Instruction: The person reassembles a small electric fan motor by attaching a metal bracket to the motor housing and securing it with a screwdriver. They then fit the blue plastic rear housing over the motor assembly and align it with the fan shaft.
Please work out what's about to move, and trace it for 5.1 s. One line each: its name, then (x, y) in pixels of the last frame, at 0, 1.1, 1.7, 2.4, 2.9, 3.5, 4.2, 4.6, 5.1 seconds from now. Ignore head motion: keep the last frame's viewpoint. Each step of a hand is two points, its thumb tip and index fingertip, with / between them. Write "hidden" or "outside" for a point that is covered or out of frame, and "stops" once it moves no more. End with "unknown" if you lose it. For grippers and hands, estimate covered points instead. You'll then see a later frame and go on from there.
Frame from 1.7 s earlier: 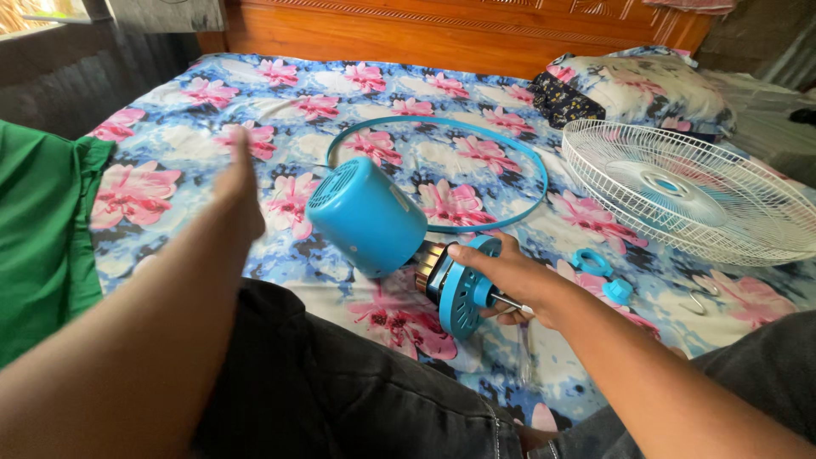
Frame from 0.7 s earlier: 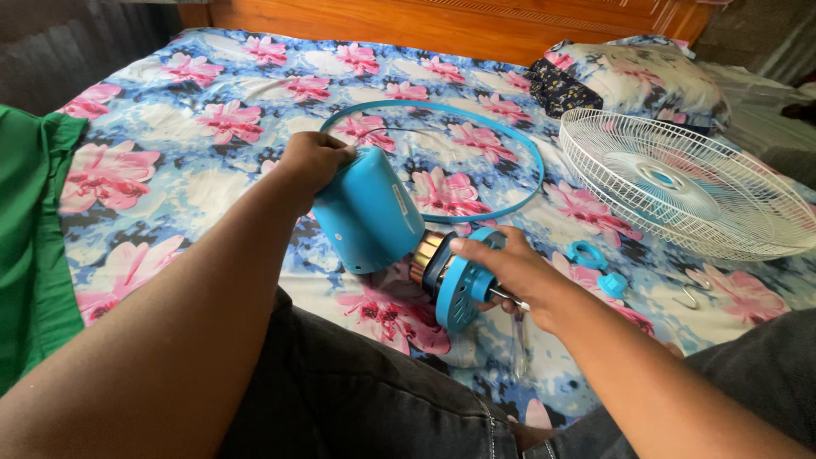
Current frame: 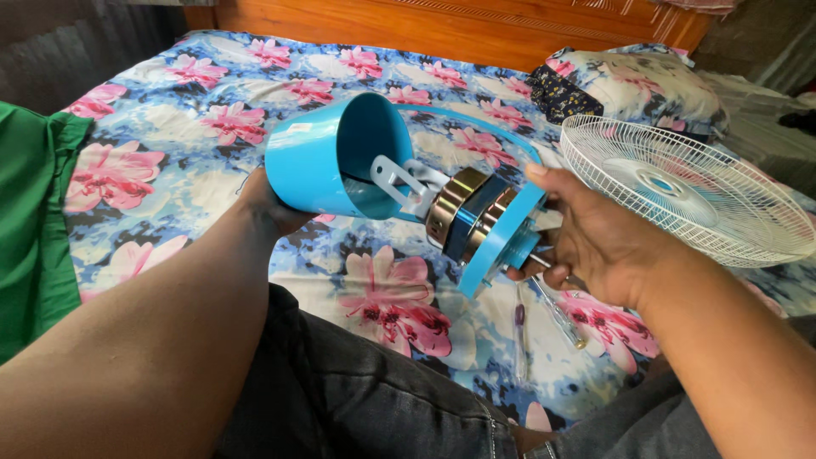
blue plastic rear motor housing: (337, 157) (359, 133) (371, 119) (372, 130) (391, 183) (407, 184) (429, 174) (432, 175) (423, 175)
fan motor with blue front plate and shaft: (482, 226) (491, 191) (502, 188) (500, 205) (487, 213) (477, 223) (484, 219) (487, 218) (476, 218)
left hand: (301, 154)/(324, 143) (333, 117)/(370, 106) (320, 131)/(356, 127) (318, 121)/(357, 132) (348, 155)/(373, 155) (327, 163)/(367, 152) (371, 122)/(399, 132) (379, 96)/(425, 127) (362, 126)/(411, 148)
right hand: (537, 170)/(518, 198) (549, 129)/(519, 169) (557, 127)/(525, 170) (550, 143)/(531, 182) (539, 148)/(511, 186) (527, 157)/(484, 206) (548, 156)/(488, 230) (552, 160)/(487, 221) (542, 155)/(489, 216)

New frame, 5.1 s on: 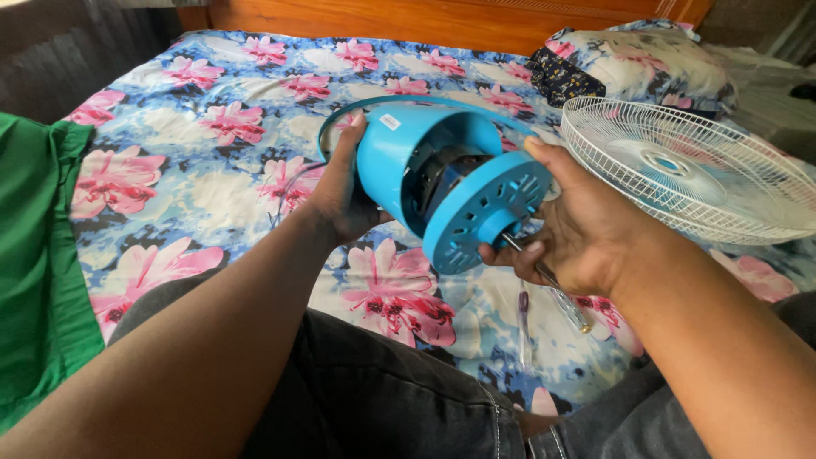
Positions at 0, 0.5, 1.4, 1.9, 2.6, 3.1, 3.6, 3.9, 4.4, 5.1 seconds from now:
blue plastic rear motor housing: (414, 159) (395, 165) (469, 103) (471, 91) (477, 61) (479, 74) (527, 54) (529, 74) (449, 145) (471, 207)
fan motor with blue front plate and shaft: (472, 201) (446, 215) (497, 214) (519, 202) (508, 159) (505, 160) (531, 155) (537, 179) (480, 251) (474, 207)
left hand: (353, 114)/(406, 134) (349, 134)/(406, 159) (441, 53)/(424, 24) (416, 15)/outside (421, 26)/(445, 30) (440, 79)/(467, 111) (380, 55)/(454, 118) (351, 20)/(471, 135) (346, 84)/(441, 107) (380, 138)/(446, 162)
right hand: (535, 134)/(486, 199) (494, 148)/(451, 203) (588, 139)/(516, 148) (639, 102)/(545, 130) (627, 82)/(505, 116) (610, 102)/(500, 149) (616, 121)/(506, 149) (625, 120)/(534, 132) (541, 158)/(490, 160) (547, 169)/(518, 165)

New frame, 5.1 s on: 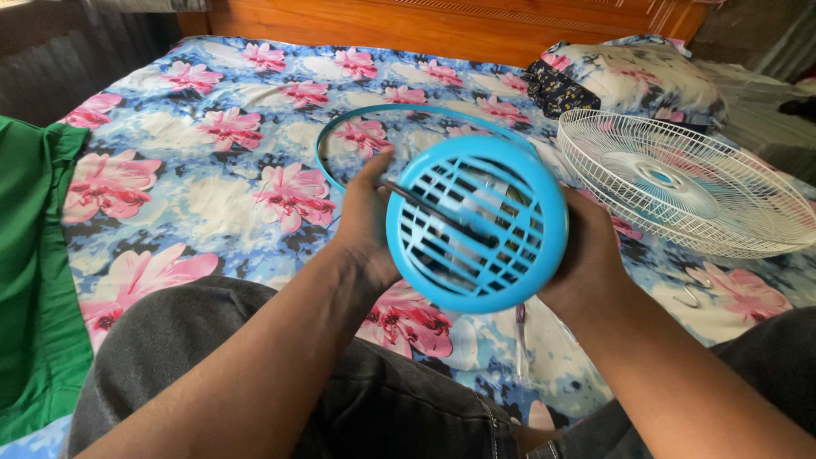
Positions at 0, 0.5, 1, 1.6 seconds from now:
blue plastic rear motor housing: (476, 223) (487, 250) (501, 262) (491, 258)
fan motor with blue front plate and shaft: (478, 223) (485, 250) (500, 262) (490, 263)
left hand: (388, 153)/(451, 178) (448, 151)/(466, 193) (445, 170)/(459, 196) (440, 167)/(469, 196)
right hand: (550, 189)/(523, 185) (557, 174)/(537, 193) (551, 179)/(525, 194) (561, 197)/(525, 196)

